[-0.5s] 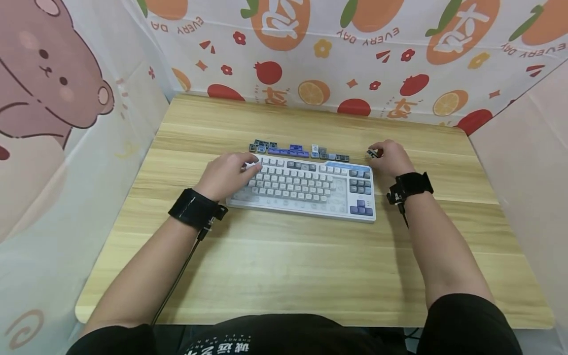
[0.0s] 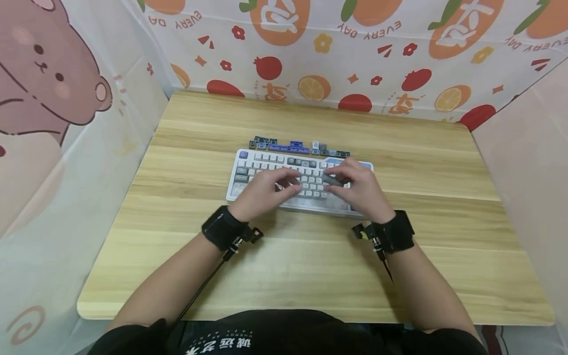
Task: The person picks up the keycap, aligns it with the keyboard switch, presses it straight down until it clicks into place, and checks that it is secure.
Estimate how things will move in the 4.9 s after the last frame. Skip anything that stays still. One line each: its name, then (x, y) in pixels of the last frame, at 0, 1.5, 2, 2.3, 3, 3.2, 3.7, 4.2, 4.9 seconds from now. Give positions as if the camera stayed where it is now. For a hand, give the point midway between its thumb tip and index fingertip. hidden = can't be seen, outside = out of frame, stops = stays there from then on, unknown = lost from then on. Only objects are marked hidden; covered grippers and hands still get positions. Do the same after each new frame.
long gray keycap: (332, 180) (339, 187) (339, 190) (337, 192) (334, 194) (333, 193) (338, 196) stops
small blue-gray keycap: (333, 153) (333, 153) (333, 153) (333, 153) (333, 153) (333, 153) (333, 153) (332, 151) (331, 141)
left hand: (287, 183) (284, 192) (284, 194) (285, 194) (284, 196) (285, 198) (277, 201) (264, 198) (266, 198)
right hand: (310, 182) (326, 189) (324, 192) (322, 195) (321, 195) (322, 195) (324, 152) (317, 153) (316, 135)

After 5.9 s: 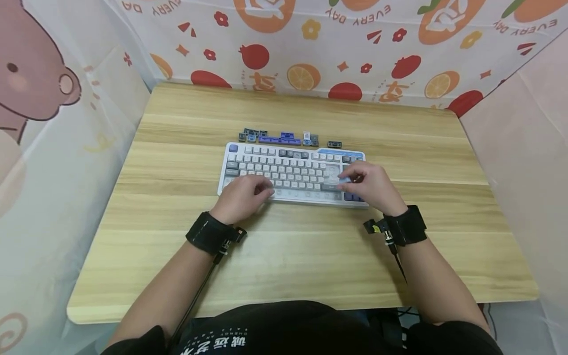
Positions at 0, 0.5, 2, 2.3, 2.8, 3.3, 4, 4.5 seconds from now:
small blue-gray keycap: (343, 180) (345, 190) (337, 195) stops
left hand: (259, 192) (259, 192) (258, 190) (258, 190) (237, 178) (214, 176) stops
right hand: (324, 183) (329, 192) (325, 200) (326, 201) (321, 182) (308, 135) (299, 138) (296, 140)

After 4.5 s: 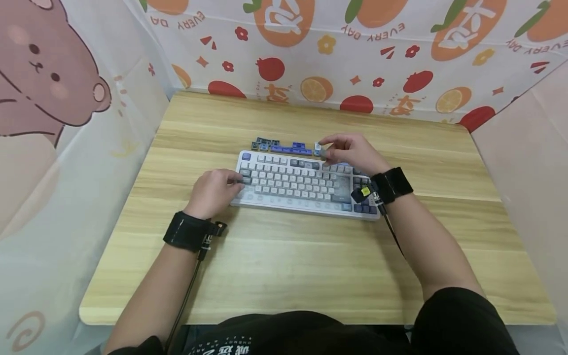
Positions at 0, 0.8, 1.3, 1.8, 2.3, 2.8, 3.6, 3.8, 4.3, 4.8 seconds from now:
small gray keycap: (324, 151) (340, 186) (339, 204) stops
right hand: (309, 149) (324, 187) (321, 206) (321, 207) (324, 210) (324, 198) (333, 155) (335, 158) (333, 150) (322, 161)

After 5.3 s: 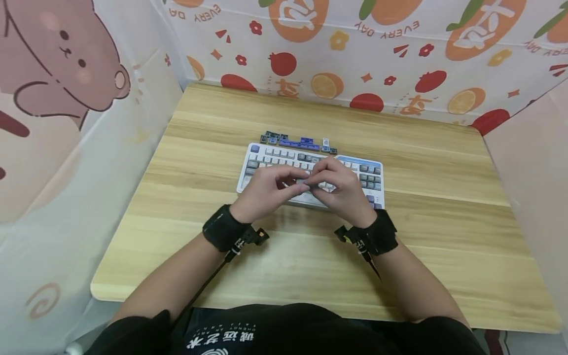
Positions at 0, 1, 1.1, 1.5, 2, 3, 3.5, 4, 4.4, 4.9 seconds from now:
wide gray keycap: (303, 183) (285, 180) (282, 184) (250, 173) (250, 180) (248, 182) (251, 180) (251, 180) (251, 180) hidden
small gray keycap: (264, 139) (264, 139) (264, 139) (264, 139) (264, 139) (264, 139) (264, 139) (265, 140) (265, 131) (303, 173)
left hand: (292, 181) (272, 182) (268, 183) (235, 174) (238, 182) (239, 186) (241, 146) (250, 139) (250, 133) (287, 173)
right hand: (293, 187) (276, 182) (273, 183) (288, 174) (292, 174) (320, 160) (330, 156) (334, 156) (328, 159) (295, 176)

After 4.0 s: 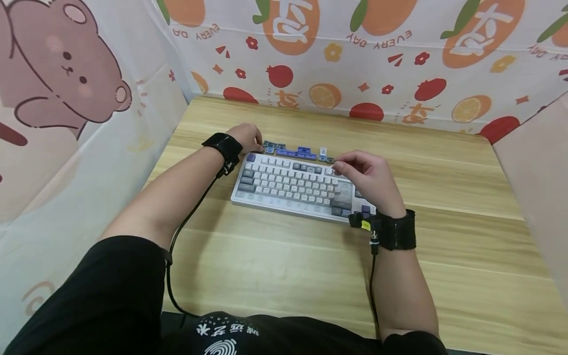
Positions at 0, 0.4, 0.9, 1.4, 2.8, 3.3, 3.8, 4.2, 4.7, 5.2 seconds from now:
small gray keycap: (262, 148) (260, 139) (287, 180) (291, 182) (254, 193) (253, 194) (253, 194) hidden hidden hidden
left hand: (247, 147) (246, 141) (272, 179) (276, 179) (247, 197) (247, 199) (246, 197) (244, 198) (243, 205) (245, 205)
right hand: (321, 163) (315, 165) (281, 182) (282, 185) (280, 183) (279, 181) (279, 177) (281, 182) (285, 185) (322, 160)

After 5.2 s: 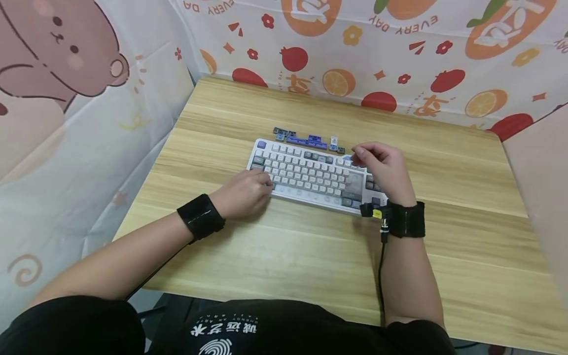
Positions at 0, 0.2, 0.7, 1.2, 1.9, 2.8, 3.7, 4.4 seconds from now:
small gray keycap: (341, 150) (341, 150) (341, 150) (340, 147) (331, 149) (345, 187) (338, 198) (338, 199)
left hand: (255, 193) (259, 192) (256, 186) (257, 185) (260, 185) (259, 186) (247, 182) (253, 187)
right hand: (339, 149) (339, 143) (323, 146) (324, 143) (314, 150) (326, 187) (323, 200) (322, 207)

